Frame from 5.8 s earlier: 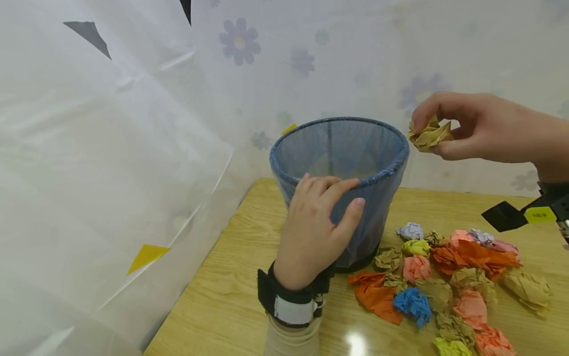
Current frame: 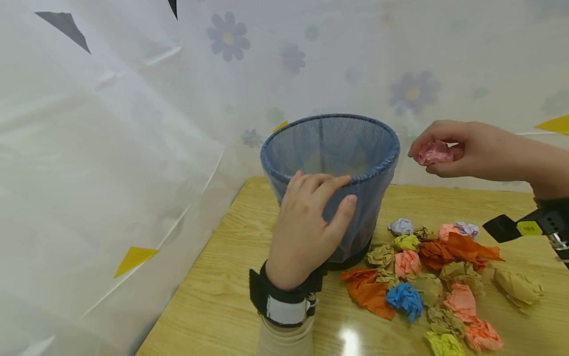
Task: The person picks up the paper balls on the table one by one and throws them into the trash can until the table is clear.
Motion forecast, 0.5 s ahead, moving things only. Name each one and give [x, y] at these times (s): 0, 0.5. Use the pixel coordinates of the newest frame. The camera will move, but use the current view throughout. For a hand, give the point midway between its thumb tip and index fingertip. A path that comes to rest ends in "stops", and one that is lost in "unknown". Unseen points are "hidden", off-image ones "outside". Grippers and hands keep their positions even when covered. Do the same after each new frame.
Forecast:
pink paper ball: [437, 153] [418, 138]
right hand: [423, 162] [405, 148]

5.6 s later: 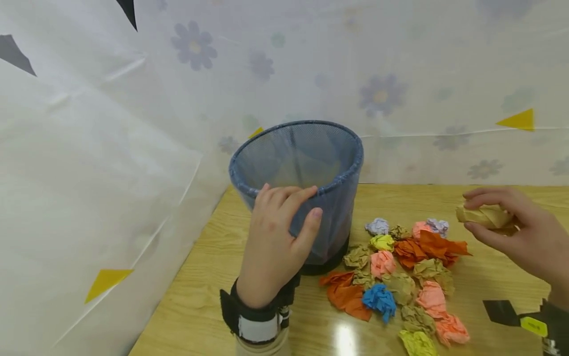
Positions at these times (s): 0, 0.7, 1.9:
large tan paper ball: [485, 217] [445, 208] [395, 163]
right hand: [468, 216] [429, 210] [383, 166]

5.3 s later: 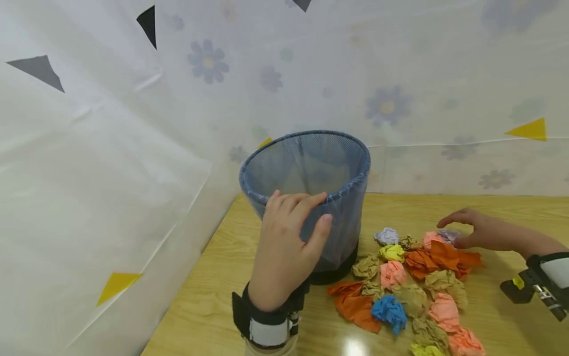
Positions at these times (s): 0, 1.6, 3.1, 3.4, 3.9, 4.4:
white-lilac paper ball: [449, 236] [488, 262] [467, 237] [460, 232] [452, 221] [444, 211]
large orange crumpled paper: [455, 258] [478, 284] [485, 292] stops
right hand: [447, 238] [477, 268] [459, 245] [452, 239] [446, 226] [439, 218]

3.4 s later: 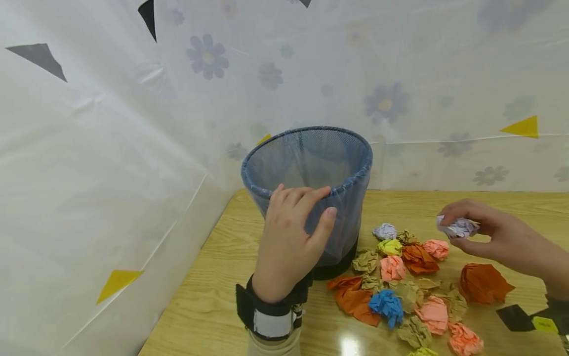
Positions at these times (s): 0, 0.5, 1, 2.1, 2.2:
white-lilac paper ball: [458, 226] [451, 215] [444, 205] [406, 157] [395, 147]
right hand: [449, 233] [445, 220] [439, 212] [398, 168] [387, 158]

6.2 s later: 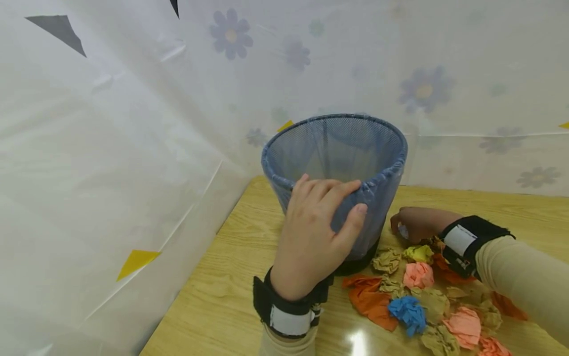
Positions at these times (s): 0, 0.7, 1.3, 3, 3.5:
pale lavender paper ball: [403, 230] [402, 232] [415, 235] [427, 144] hidden
right hand: [404, 238] [407, 242] [412, 246] [422, 157] unknown

